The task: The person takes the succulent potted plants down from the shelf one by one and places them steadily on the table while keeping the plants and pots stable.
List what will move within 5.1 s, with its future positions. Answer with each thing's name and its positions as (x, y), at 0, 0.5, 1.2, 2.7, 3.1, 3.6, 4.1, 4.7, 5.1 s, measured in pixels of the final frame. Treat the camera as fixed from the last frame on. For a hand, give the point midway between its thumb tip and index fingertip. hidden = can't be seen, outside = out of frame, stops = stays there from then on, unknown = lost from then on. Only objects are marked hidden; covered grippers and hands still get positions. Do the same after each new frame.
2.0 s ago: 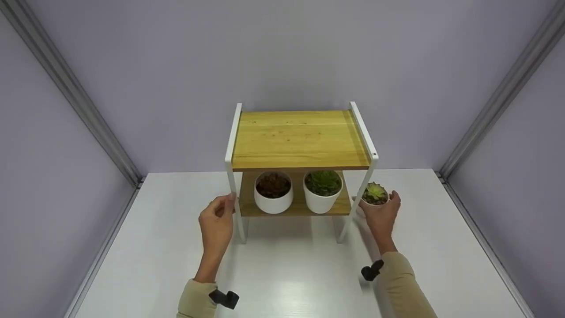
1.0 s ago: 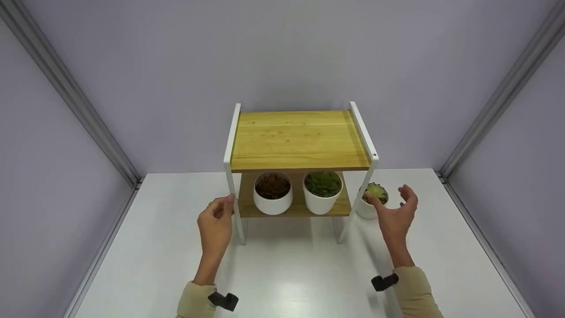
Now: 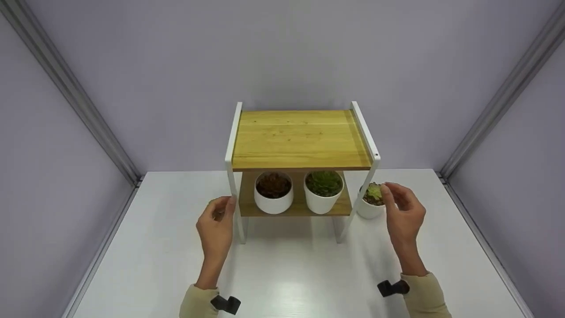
left hand: (235, 197) (230, 197) (244, 200) (269, 198) (270, 195) (271, 192) (269, 191) (272, 185) (274, 185)
right hand: (383, 185) (377, 185) (370, 183) (363, 185) stops

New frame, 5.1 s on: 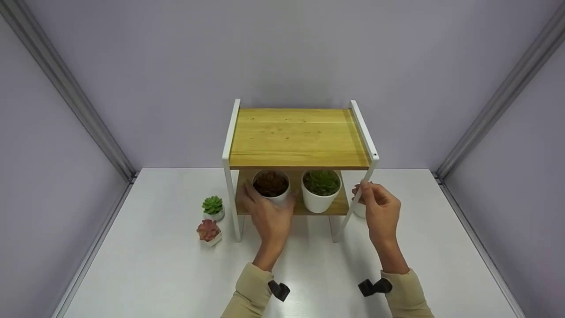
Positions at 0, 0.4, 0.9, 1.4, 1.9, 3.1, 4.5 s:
orange-brown succulent in white pot: (271, 188) (271, 188) (271, 188) (271, 188) (271, 187) (271, 188) (275, 203)
left hand: (271, 183) (268, 185) (271, 185) (271, 183) (271, 182) (272, 183) (278, 199)

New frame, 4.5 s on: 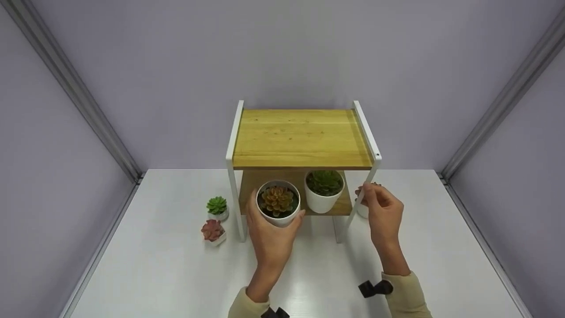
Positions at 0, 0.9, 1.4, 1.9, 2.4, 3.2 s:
orange-brown succulent in white pot: (278, 203) (275, 217) (261, 221) (245, 222) (225, 220) (198, 211)
left hand: (281, 199) (277, 213) (264, 217) (250, 218) (230, 215) (206, 208)

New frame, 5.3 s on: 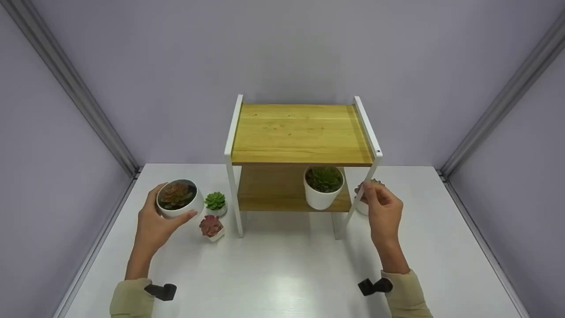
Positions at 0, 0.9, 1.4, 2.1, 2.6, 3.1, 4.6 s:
orange-brown succulent in white pot: (179, 200) (177, 203) (179, 205) (180, 212) stops
left hand: (184, 196) (181, 199) (183, 202) (182, 207) (184, 209) stops

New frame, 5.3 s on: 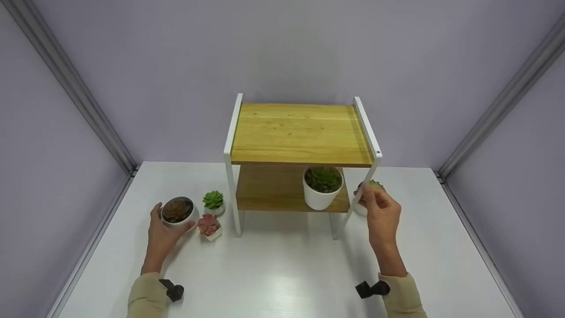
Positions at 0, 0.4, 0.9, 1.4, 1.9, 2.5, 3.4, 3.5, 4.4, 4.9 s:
left hand: (179, 210) (177, 210) (176, 211) (183, 204) (191, 196) (210, 194) (223, 187) (226, 187) (238, 185) (239, 184)
right hand: (361, 185) (361, 186) (360, 186) (361, 185) (362, 186) (367, 188) (361, 198) (356, 199) (333, 204) (326, 200)

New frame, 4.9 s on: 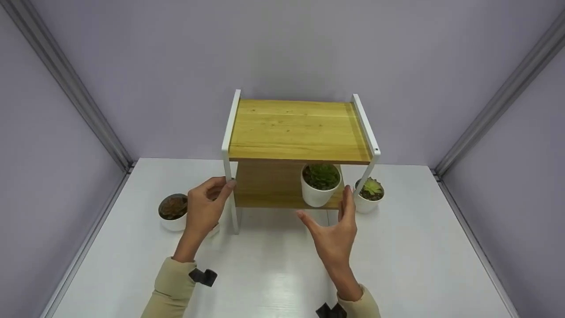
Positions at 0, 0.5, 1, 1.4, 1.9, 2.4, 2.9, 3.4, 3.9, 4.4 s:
right hand: (324, 198) (318, 191) (318, 186) (318, 181) (321, 176) (320, 174) (320, 173) (319, 172) (320, 173) (317, 181)

